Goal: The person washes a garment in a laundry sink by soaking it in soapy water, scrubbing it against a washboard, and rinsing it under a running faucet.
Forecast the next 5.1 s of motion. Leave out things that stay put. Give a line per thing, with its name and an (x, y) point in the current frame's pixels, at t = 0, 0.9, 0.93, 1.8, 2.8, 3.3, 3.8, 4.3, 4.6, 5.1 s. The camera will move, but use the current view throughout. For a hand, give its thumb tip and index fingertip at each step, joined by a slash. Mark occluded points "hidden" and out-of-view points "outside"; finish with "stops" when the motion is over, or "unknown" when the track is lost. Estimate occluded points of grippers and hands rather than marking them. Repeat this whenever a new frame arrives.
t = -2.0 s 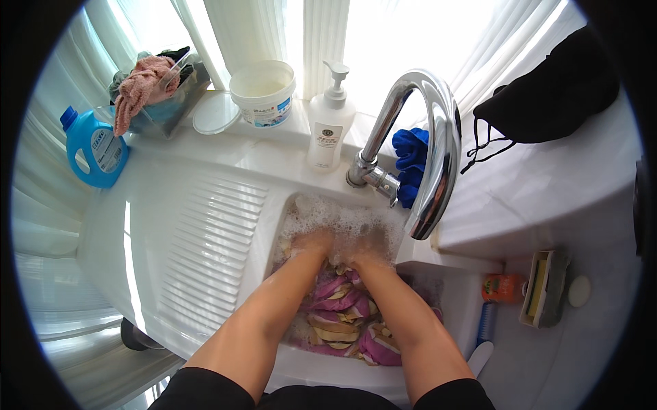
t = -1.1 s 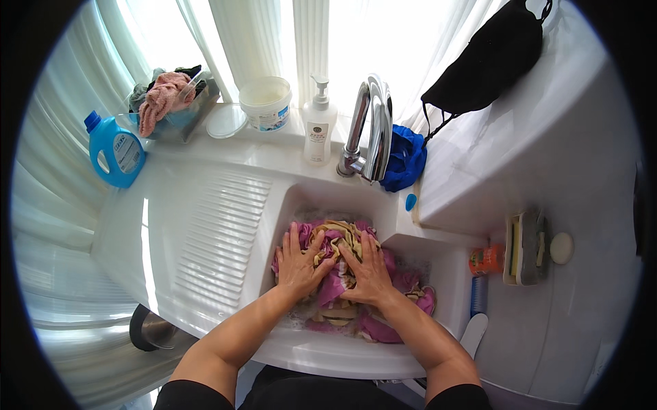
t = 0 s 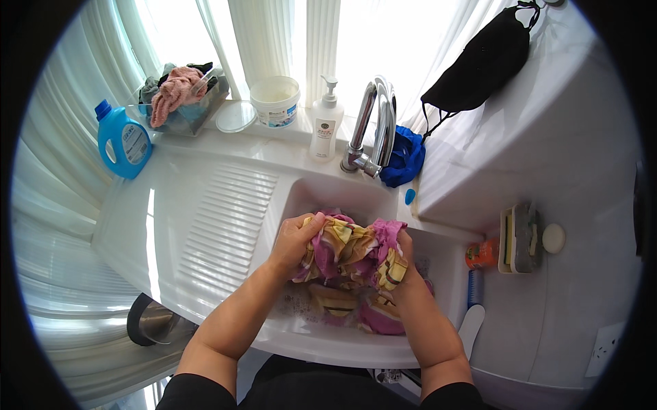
pink and yellow garment: (349, 266) (338, 294) (338, 291) (332, 276) (336, 298) (345, 279) (355, 284) (340, 293) (332, 277) (337, 292)
left hand: (319, 214)/(333, 226) (332, 222)/(327, 213) (331, 219)/(326, 210) (319, 248)/(309, 230) (321, 245)/(313, 243) (352, 289)/(335, 286) (343, 281)/(330, 239) (319, 256)/(314, 257) (325, 220)/(319, 210) (327, 252)/(323, 252)
right hand: (386, 226)/(368, 227) (341, 249)/(346, 227) (340, 245)/(345, 222) (335, 286)/(334, 278) (319, 265)/(337, 253) (331, 226)/(330, 228) (374, 316)/(379, 289) (328, 267)/(334, 255) (333, 219)/(330, 221) (335, 252)/(350, 257)

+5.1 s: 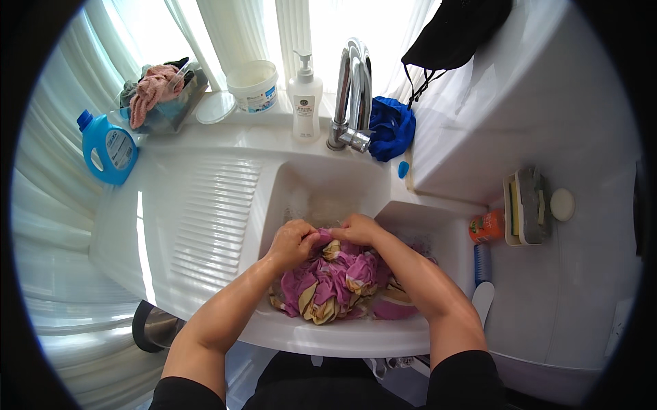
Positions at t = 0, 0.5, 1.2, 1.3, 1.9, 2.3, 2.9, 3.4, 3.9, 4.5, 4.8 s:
pink and yellow garment: (334, 279) (343, 270) (327, 273) (330, 273) (339, 256) (333, 282) (339, 275) (343, 261) (339, 274) stops
left hand: (318, 237)/(315, 238) (345, 297)/(329, 261) (321, 222)/(311, 215) (319, 218)/(304, 211) (334, 276)/(318, 264) (314, 239)/(312, 238) (313, 222)/(315, 221) (340, 278)/(316, 251) (320, 232)/(313, 232) (313, 229)/(309, 222) (321, 245)/(316, 228)
right hand: (329, 237)/(346, 241) (342, 314)/(349, 276) (320, 215)/(330, 221) (321, 232)/(333, 219) (328, 297)/(331, 253) (317, 233)/(330, 231) (324, 269)/(323, 257) (332, 306)/(329, 270) (321, 236)/(321, 217) (306, 179)/(306, 153) (326, 256)/(321, 216)

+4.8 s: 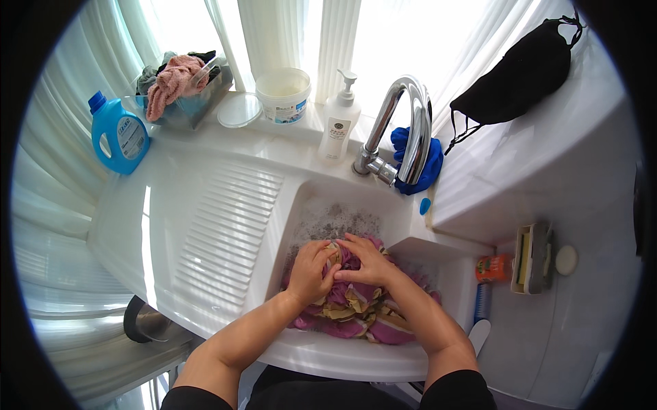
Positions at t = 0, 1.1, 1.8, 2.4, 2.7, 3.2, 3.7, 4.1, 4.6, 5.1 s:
pink and yellow garment: (347, 295) (348, 289) (346, 272) (354, 272) (363, 276) (345, 273) (334, 287) (346, 280) (348, 279) (333, 283)
left hand: (336, 269)/(333, 252) (320, 262)/(314, 245) (327, 302)/(297, 263) (307, 283)/(307, 268) (331, 332)/(324, 310) (348, 284)/(322, 245) (342, 264)/(334, 255) (335, 217)/(333, 214) (327, 270)/(321, 271) (324, 228)/(318, 224)
right hand: (339, 279)/(339, 238) (370, 290)/(368, 275) (360, 250)/(387, 206) (372, 280)/(381, 250) (389, 243)/(396, 211) (330, 255)/(338, 235) (327, 233)/(330, 231) (331, 298)/(335, 285) (331, 286)/(340, 263) (324, 228)/(331, 220)

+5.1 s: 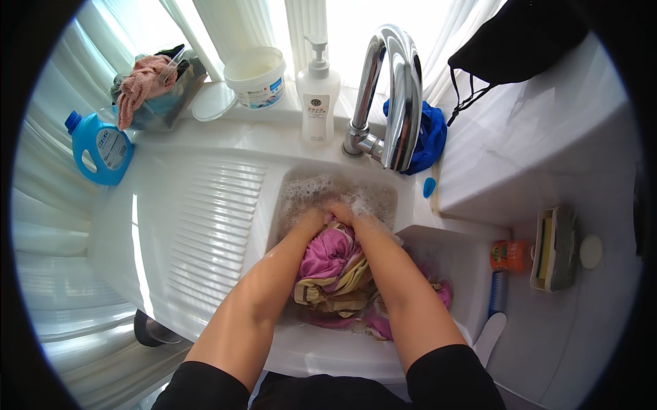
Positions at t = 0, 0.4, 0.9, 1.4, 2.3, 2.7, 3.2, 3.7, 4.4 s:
pink and yellow garment: (335, 275) (353, 287) (351, 277) (333, 268) (364, 273) (344, 278) (343, 281) (348, 269) (357, 310)
left hand: (322, 216)/(316, 212) (332, 286)/(312, 293) (340, 262)/(329, 251) (321, 215)/(311, 220) (338, 280)/(315, 240) (329, 271)/(328, 241) (332, 239)/(326, 239) (347, 230)/(342, 229) (315, 310)/(308, 284)
right hand: (319, 217)/(328, 207) (344, 315)/(352, 259) (334, 303)/(337, 275) (329, 206)/(330, 221) (399, 226)/(414, 202) (362, 280)/(383, 242) (335, 251)/(342, 238) (348, 209)/(367, 192) (415, 334)/(405, 318)

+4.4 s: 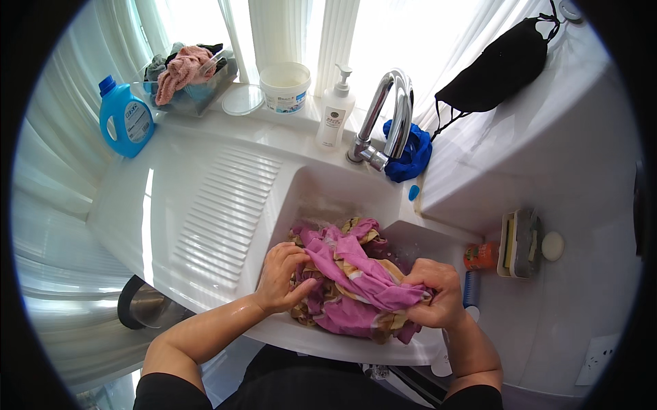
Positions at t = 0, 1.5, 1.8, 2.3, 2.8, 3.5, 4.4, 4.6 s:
pink and yellow garment: (351, 282) (332, 282) (370, 259) (345, 267) (338, 282) (354, 273) (336, 279) (333, 276)
left hand: (311, 286)/(308, 261) (325, 311)/(326, 303) (319, 284)/(325, 276) (330, 258)/(325, 231) (323, 237)/(319, 238) (349, 259)/(333, 254) (323, 234)/(316, 238) (322, 229)/(316, 232)
right hand: (400, 300)/(393, 283) (322, 251)/(335, 239) (403, 238)/(401, 226) (343, 286)/(358, 246) (333, 243)/(337, 238) (379, 271)/(389, 244) (330, 236)/(334, 230) (326, 218)/(330, 216)

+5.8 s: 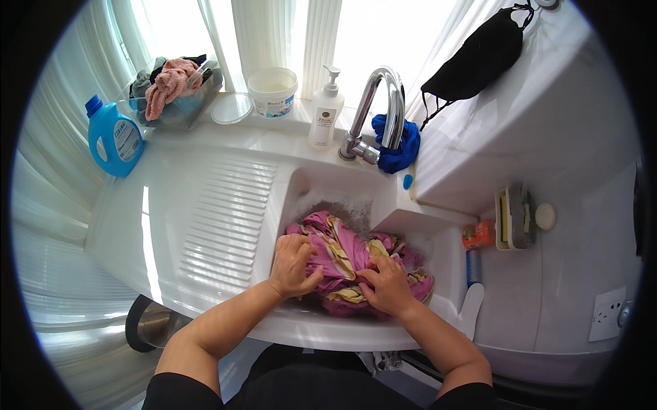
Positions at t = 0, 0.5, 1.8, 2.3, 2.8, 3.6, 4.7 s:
pink and yellow garment: (344, 264) (347, 277) (344, 272) (346, 284) (338, 280) (377, 283) (374, 270)
left hand: (325, 265)/(321, 248) (330, 232)/(327, 222) (337, 275)/(322, 248) (325, 244)/(321, 247) (352, 271)/(344, 273) (404, 294)/(385, 256) (348, 246)/(324, 237)
right hand: (358, 285)/(363, 263) (329, 254)/(340, 233) (345, 305)/(341, 269) (327, 255)/(337, 247) (301, 244)/(308, 231) (422, 281)/(410, 276) (416, 254)/(425, 256)

